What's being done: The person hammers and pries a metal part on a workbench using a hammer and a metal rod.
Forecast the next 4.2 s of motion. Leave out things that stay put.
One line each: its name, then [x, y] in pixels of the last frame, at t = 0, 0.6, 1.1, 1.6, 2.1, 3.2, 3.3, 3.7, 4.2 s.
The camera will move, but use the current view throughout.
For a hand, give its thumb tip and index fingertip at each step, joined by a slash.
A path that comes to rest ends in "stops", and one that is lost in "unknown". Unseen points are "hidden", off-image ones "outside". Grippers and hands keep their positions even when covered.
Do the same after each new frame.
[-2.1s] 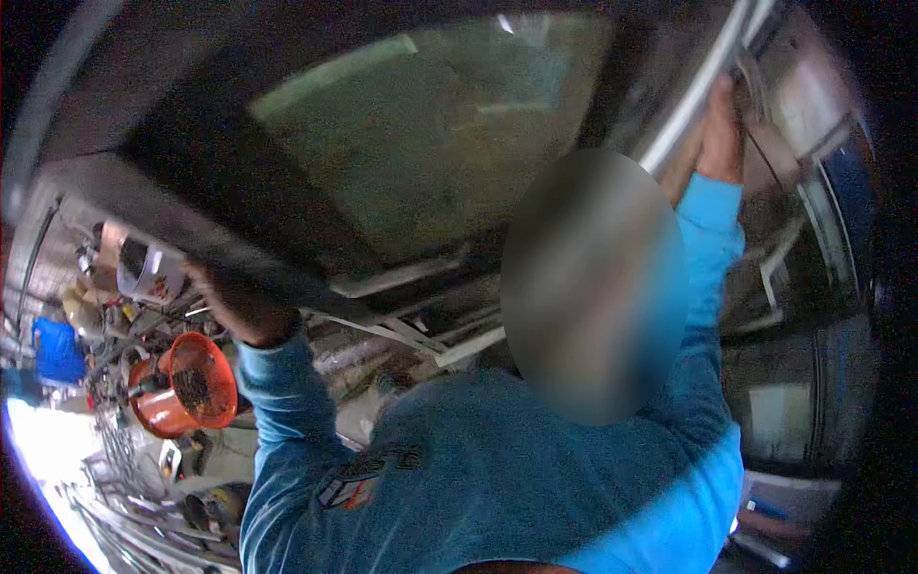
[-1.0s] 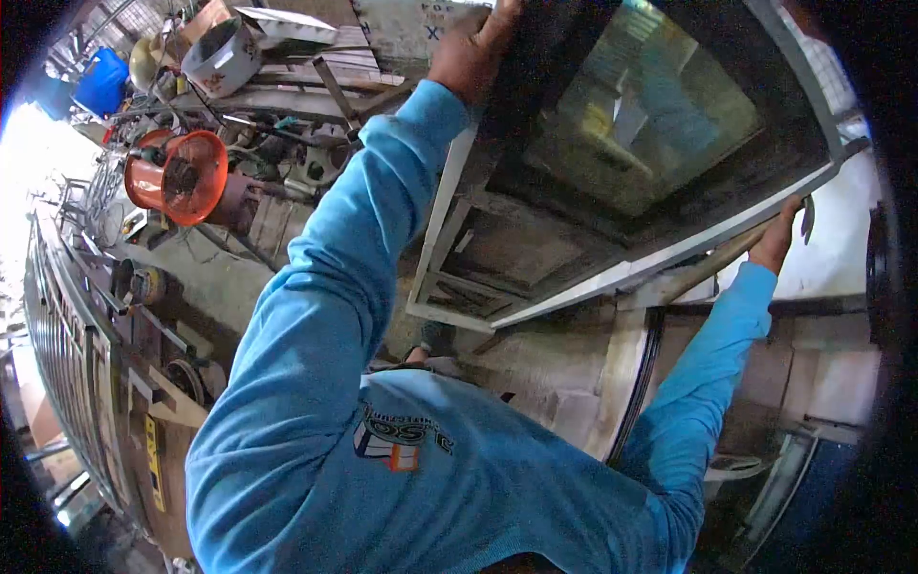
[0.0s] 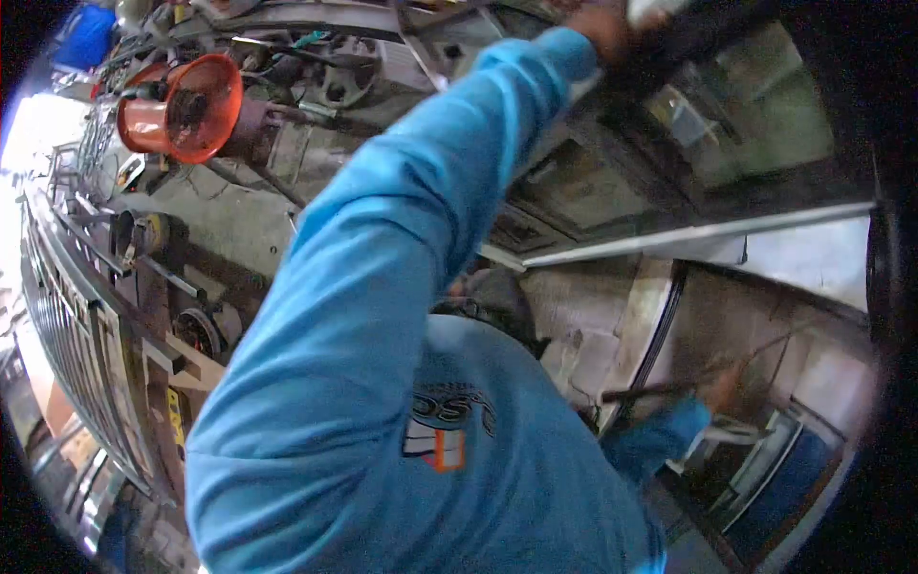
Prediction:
dark door with glass pane and grey frame: [660, 165] [642, 136] [635, 153] [626, 117] stops
claw hammer with wooden handle: [681, 387] [678, 402] [692, 314] [613, 357] [357, 169] [335, 108] [330, 94] [309, 92] [311, 97]
flat rusty metal bar: [760, 352] [745, 330] [781, 262] [668, 280] [291, 117] [282, 136] [296, 129] [303, 118] [290, 130]
left hand: [652, 13]/outside outside [544, 6]/outside [430, 74]/[434, 61] [341, 177]/[360, 152] [276, 163]/[273, 172] [291, 158]/[292, 165] [301, 142]/[300, 147] [294, 147]/[294, 145]
right hand: [754, 337]/[748, 332] [691, 330]/[685, 326] [749, 278]/[740, 269] [630, 313]/[648, 289] [320, 173]/[338, 160] [316, 99]/[331, 104] [315, 84]/[327, 88] [300, 88]/[303, 82] [309, 103]/[310, 95]

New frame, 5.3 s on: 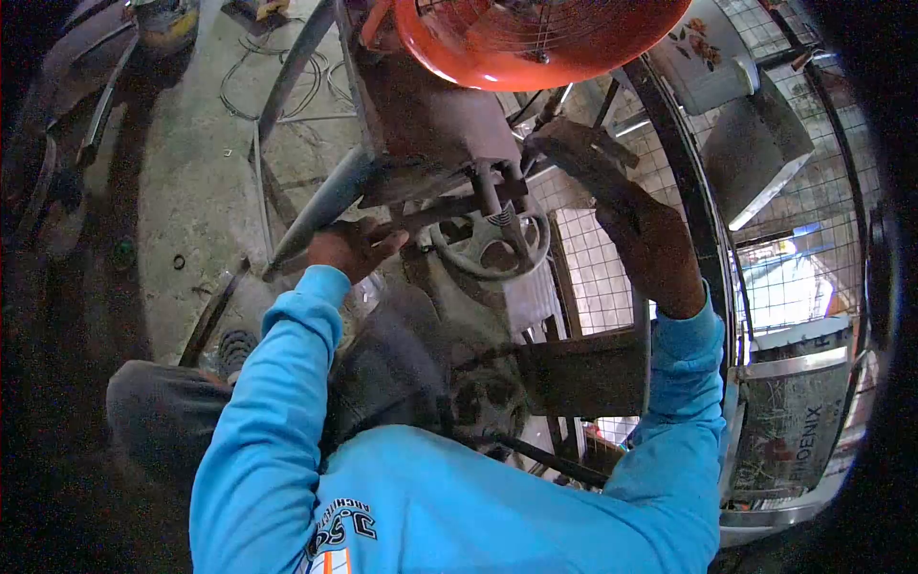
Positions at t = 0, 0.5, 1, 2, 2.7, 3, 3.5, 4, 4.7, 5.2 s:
claw hammer with wooden handle: [610, 187] [607, 196] [676, 225] [677, 198] [782, 242] [657, 186] [744, 205] [759, 228] [725, 196] [711, 211]
flat rusty metal bar: [438, 211] [452, 207] [491, 242] [458, 206] [456, 207] [452, 209] [454, 208] [451, 211] [447, 209] [441, 211]
left hand: [400, 242]/[372, 229] [404, 238]/[381, 224] [450, 261]/[443, 255] [419, 222]/[393, 218] [425, 226]/[406, 233] [420, 227]/[403, 231] [422, 230]/[402, 236] [422, 229]/[403, 227] [413, 230]/[399, 226] [408, 240]/[388, 223]
right hand: [605, 212]/[610, 193] [608, 228]/[618, 202] [673, 248]/[670, 234] [673, 220]/[671, 206] [773, 230]/[766, 221] [647, 215]/[653, 212] [722, 214]/[726, 193] [737, 211]/[735, 205] [677, 212]/[682, 221] [673, 198]/[670, 205]

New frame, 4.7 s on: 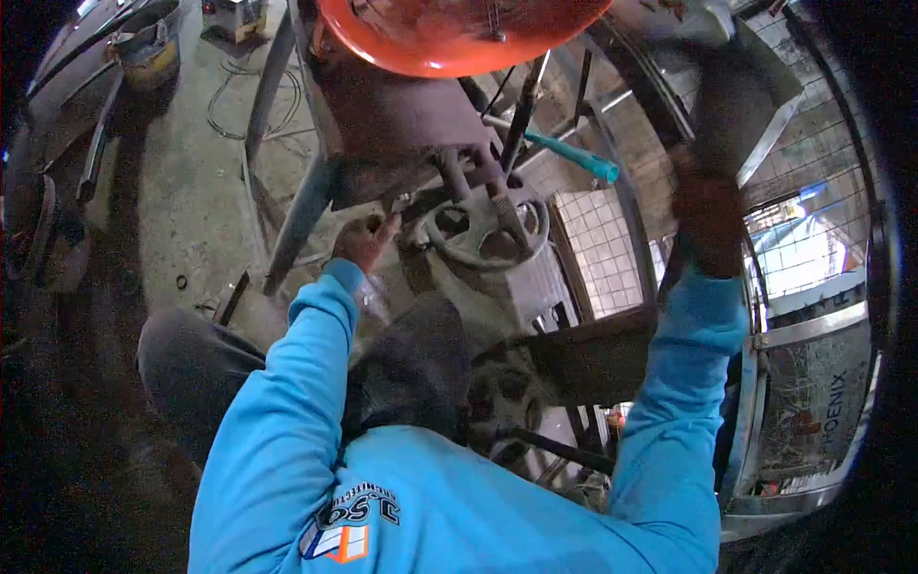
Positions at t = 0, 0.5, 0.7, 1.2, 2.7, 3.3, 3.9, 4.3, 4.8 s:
claw hammer with wooden handle: [710, 143] [697, 162] [590, 188] [705, 183] [608, 170] [497, 381] hidden hidden hidden
flat rusty metal bar: [427, 201] [424, 204] [423, 203] [420, 204] [421, 205] [414, 223] [373, 316] [341, 310] [283, 298]
left hand: [394, 226]/[383, 224] [393, 236]/[374, 223] [387, 233]/[379, 209] [393, 229]/[381, 230] [387, 228]/[381, 211] [410, 255]/[394, 255] [369, 315]/[363, 307] [387, 304]/[381, 294] [382, 323]/[376, 317]
right hand: [660, 169]/[667, 178] [652, 154]/[651, 162] [606, 212]/[600, 203] [669, 189]/[670, 192] [586, 200]/[597, 186] [438, 353]/[451, 347] [480, 342]/[491, 334] [717, 77]/[729, 72] [657, 104]/[688, 102]

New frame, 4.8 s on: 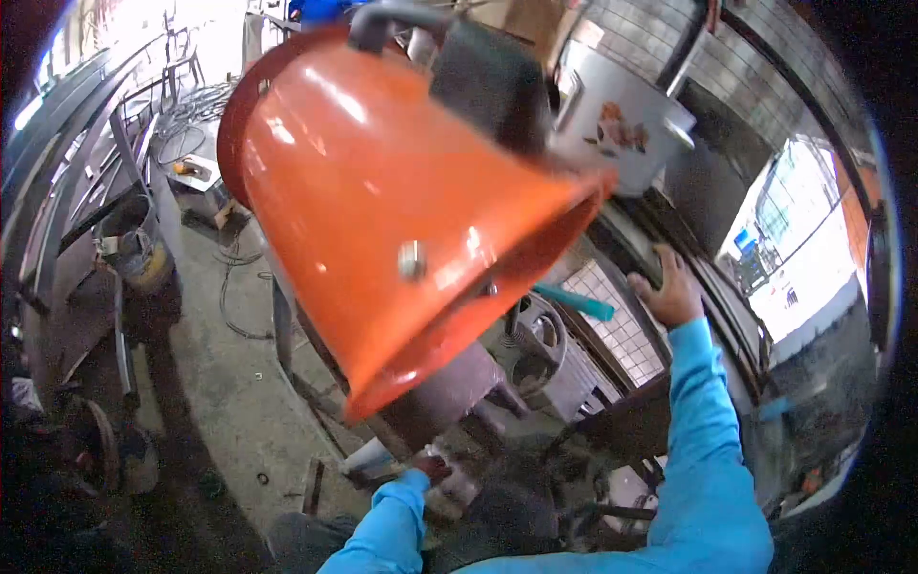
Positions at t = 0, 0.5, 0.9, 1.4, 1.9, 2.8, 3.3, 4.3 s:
flat rusty metal bar: [369, 489] [306, 506] [298, 528] [584, 71] [527, 104] outside outside [329, 71]
orange blower fan with cord: [402, 208] [402, 208] [402, 208] [402, 208] [384, 185] [389, 195] [321, 111] [163, 262]
left hand: [450, 471]/[443, 465] [300, 487]/[288, 491] outside outside [464, 31]/[403, 46] [396, 19]/[407, 40] outside unknown
right hand: [634, 278]/[661, 246] [650, 271]/[673, 240] [653, 263]/[670, 234] [667, 48]/[665, 35] outside [592, 114]/[594, 167] [566, 122]/[548, 161] [666, 289]/[659, 281]

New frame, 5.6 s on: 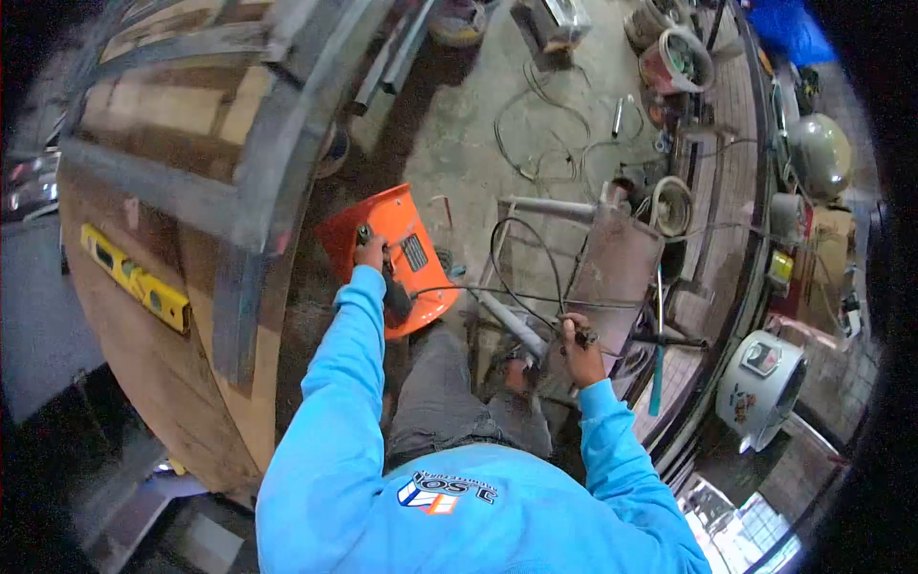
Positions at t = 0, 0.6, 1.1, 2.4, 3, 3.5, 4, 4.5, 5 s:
claw hammer with wooden handle: hidden hidden hidden hidden hidden hidden [520, 406] [586, 456] [569, 465]
flat rusty metal bar: [423, 218] [365, 168] [329, 138] hidden hidden [498, 323] [510, 325] [562, 371] [565, 364]
orange blower fan with cord: [390, 261] [387, 196] stops
left hand: [382, 238]/[382, 246] [382, 179]/[368, 177] [375, 186]/[360, 184] [458, 500]/[448, 490] [409, 420]/[398, 411] [481, 321]/[480, 314] [501, 327]/[498, 315] [541, 376]/[541, 364] [552, 370]/[553, 357]
right hand: [567, 324]/[567, 320] [580, 293]/[581, 291] [402, 219]/[401, 180] [526, 501]/[522, 495] [517, 430]/[515, 431] [503, 395]/[504, 395] [514, 405]/[519, 404] [568, 457]/[583, 461] [555, 465]/[557, 461]

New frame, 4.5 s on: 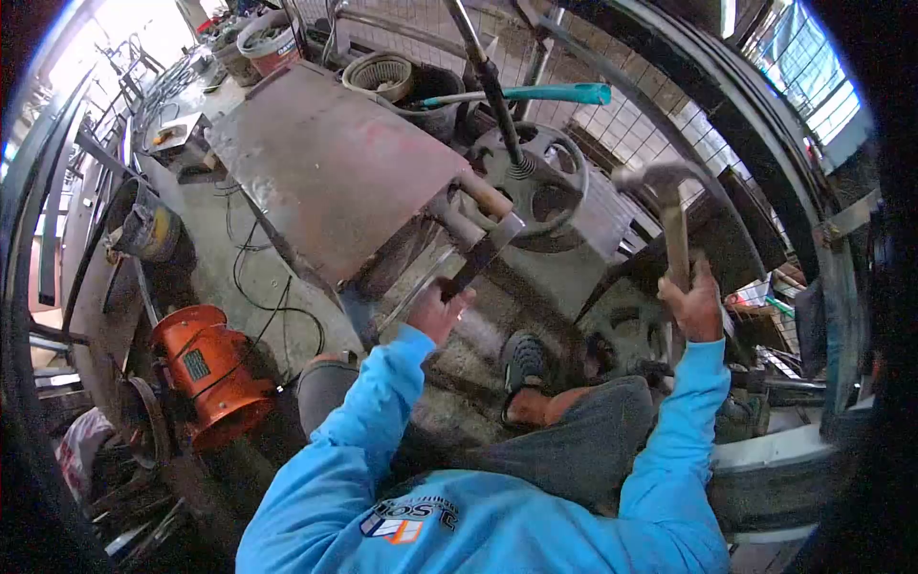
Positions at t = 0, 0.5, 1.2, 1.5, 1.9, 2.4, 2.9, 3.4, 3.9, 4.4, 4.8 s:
claw hammer with wooden handle: [674, 244] [657, 273] [560, 242] [842, 342] [871, 283] [828, 216] [585, 267] [767, 225] [773, 140] [583, 236] hidden
flat rusty metal bar: [480, 255] [455, 244] [451, 249] [458, 247] stops
left hand: [470, 297]/[458, 290] [452, 270]/[443, 265] [448, 275]/[443, 255] [454, 272]/[437, 264] [455, 275]/[445, 258] [454, 277]/[445, 258] [447, 279]/[443, 259] [451, 276]/[440, 256] [452, 279]/[436, 251] [450, 277]/[439, 255] [458, 270]/[447, 258]
right hand: [665, 282]/[684, 254] [643, 321]/[638, 312] [557, 279]/[580, 267] unknown

